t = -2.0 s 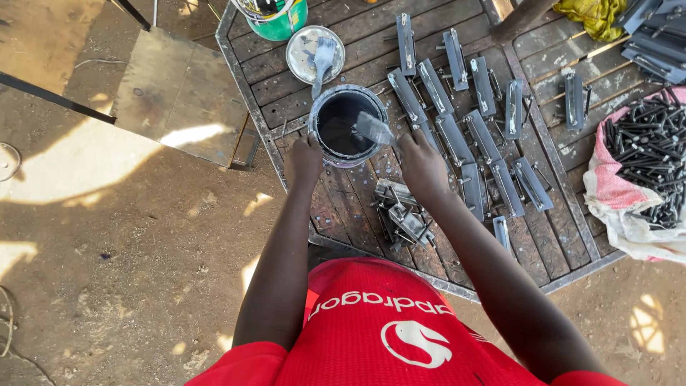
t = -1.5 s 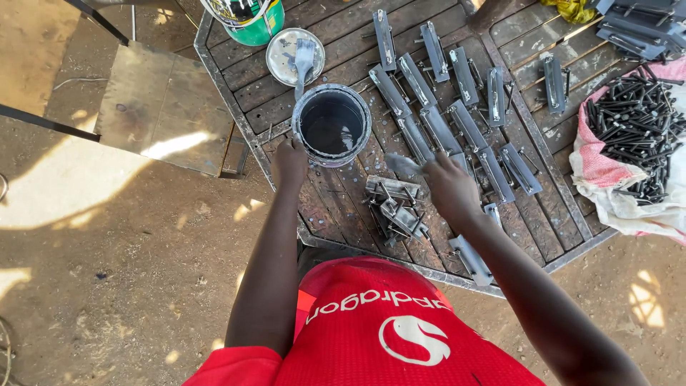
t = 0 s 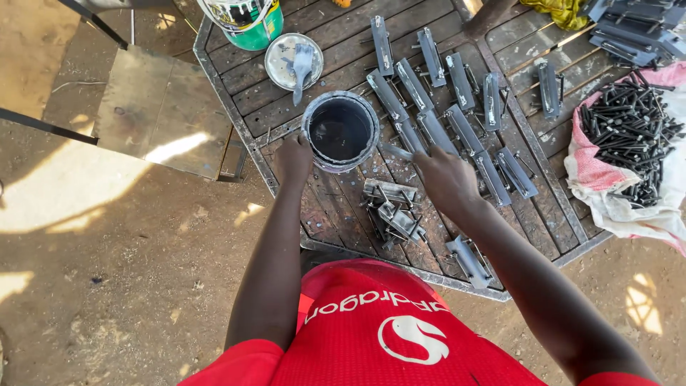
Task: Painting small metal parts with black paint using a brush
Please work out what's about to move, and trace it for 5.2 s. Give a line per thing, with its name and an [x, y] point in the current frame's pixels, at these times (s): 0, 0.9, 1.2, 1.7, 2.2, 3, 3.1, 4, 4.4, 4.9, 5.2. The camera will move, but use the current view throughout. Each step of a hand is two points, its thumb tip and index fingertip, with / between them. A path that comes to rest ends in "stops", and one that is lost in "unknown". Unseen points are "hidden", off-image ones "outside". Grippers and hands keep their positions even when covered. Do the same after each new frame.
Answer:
paint-covered flat brush: [405, 154] [441, 170] [441, 181] [450, 198] [460, 199] [425, 182] [408, 184] [401, 193] [419, 183] [445, 177] [432, 158]
metal angle bracket with holes: [400, 220] [400, 220] [400, 220] [408, 226] [399, 205] [345, 207] [348, 201] [367, 211] [362, 213] [398, 204] [374, 184]
left hand: [303, 136]/[304, 146] [318, 174]/[332, 185] [391, 212]/[381, 208] [407, 232]/[406, 230] [396, 211]/[393, 207] [339, 202]/[337, 199] [354, 201]/[344, 196] [366, 211]/[363, 206] [356, 206]/[357, 203] [392, 224]/[389, 216] [370, 206]/[366, 200]
right hand: [426, 172]/[415, 167] [460, 196]/[454, 181] [454, 205]/[452, 193] [455, 224]/[456, 207] [440, 209]/[443, 207] [414, 209]/[421, 195] [402, 213]/[413, 195] [385, 227]/[388, 209] [403, 209]/[406, 197] [412, 188]/[423, 186] [415, 183]/[422, 176]

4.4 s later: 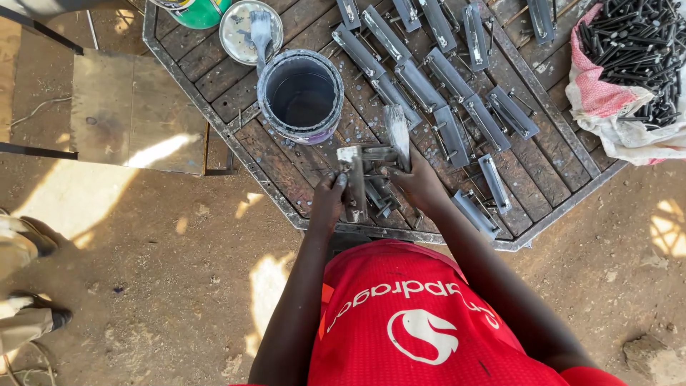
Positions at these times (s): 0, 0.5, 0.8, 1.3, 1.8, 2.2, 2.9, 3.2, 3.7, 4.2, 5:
paint-covered flat brush: [400, 138] [428, 126] [410, 108] [333, 79] [305, 55] [289, 77] [287, 79] [305, 77] [324, 70] [298, 64] [269, 69]
metal angle bracket with holes: [353, 182] [388, 165] [359, 148] [228, 62] [225, 25] [219, 19] [207, 19] [217, 29] [234, 52] [208, 62] [241, 59]
left hand: [343, 176]/[344, 173] [379, 188]/[376, 180] [349, 172]/[346, 166] [225, 93]/[230, 94] [218, 56]/[226, 61] [215, 52]/[223, 51] [210, 58]/[216, 63] [213, 67]/[220, 73] [219, 71]/[226, 92] [206, 69]/[211, 91] [218, 76]/[226, 95]
right hand: [387, 169]/[389, 156] [394, 145]/[407, 141] [395, 138]/[403, 129] [359, 96]/[352, 79] [331, 67]/[331, 59] [292, 83]/[295, 69] [283, 87]/[290, 79] [319, 70]/[319, 73] [361, 57]/[349, 63] [326, 42]/[320, 51] [299, 44]/[293, 53]

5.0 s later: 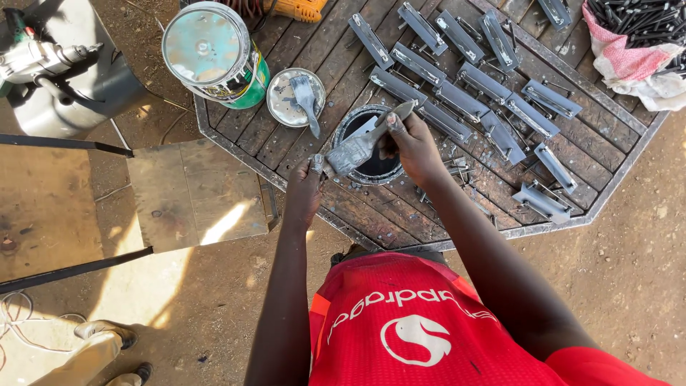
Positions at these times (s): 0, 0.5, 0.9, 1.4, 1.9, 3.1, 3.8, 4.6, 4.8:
paint-covered flat brush: [367, 143] [402, 117] [393, 124] [406, 121] [401, 149] [454, 113] [399, 160] [407, 150] [425, 125]
metal angle bracket with holes: [352, 145] [343, 152] [342, 155] [349, 154] [356, 148] [368, 157] [372, 133] [383, 134] [381, 141]
left hand: [315, 159]/[325, 172] [309, 162]/[319, 174] [314, 160]/[324, 172] [319, 159]/[329, 172] [325, 163]/[325, 176] [336, 177]/[334, 184] [344, 161]/[344, 172] [351, 161]/[351, 168] [352, 162]/[350, 170]
right hand: [392, 116]/[384, 123] [434, 102]/[425, 105] [420, 107]/[413, 112] [434, 106]/[428, 113] [433, 134]/[424, 131] [486, 104]/[473, 106] [428, 137]/[421, 136] [440, 127]/[430, 127] [454, 110]/[447, 112]

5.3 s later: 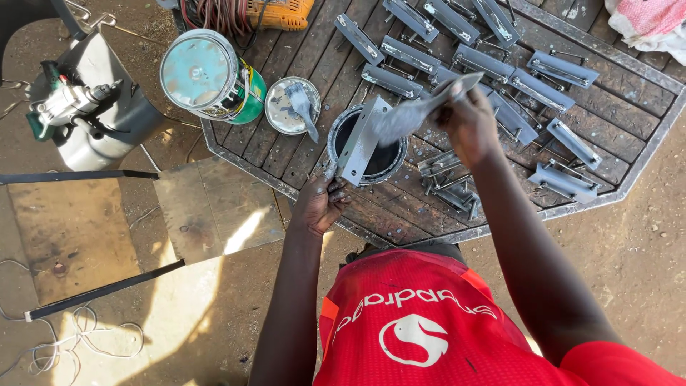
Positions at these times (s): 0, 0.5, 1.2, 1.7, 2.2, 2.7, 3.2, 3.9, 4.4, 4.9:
paint-covered flat brush: [422, 108] [461, 78] [383, 145] [462, 87] [440, 120] [417, 119] [416, 124] [417, 131] [413, 114] [404, 129]
metal angle bracket with holes: [363, 140] [366, 149] [369, 142] [359, 153] [369, 156] [365, 150] [361, 133] [354, 134] [356, 138] [363, 134]
left hand: [334, 174]/[338, 174] [335, 173]/[345, 175] [332, 168]/[340, 160] [325, 175]/[332, 167] [344, 166]/[340, 166] [361, 153]/[353, 146] [352, 147]/[356, 160] [315, 156]/[319, 153] [318, 156]/[326, 157] [324, 150]/[334, 152]
right hand: [453, 92]/[443, 93] [496, 62]/[485, 68] [413, 115]/[403, 118] [489, 70]/[482, 76] [399, 135]/[393, 128] [368, 155]/[372, 150] [361, 159]/[367, 160] [453, 85]/[432, 110] [438, 77]/[431, 96] [433, 91]/[424, 110]

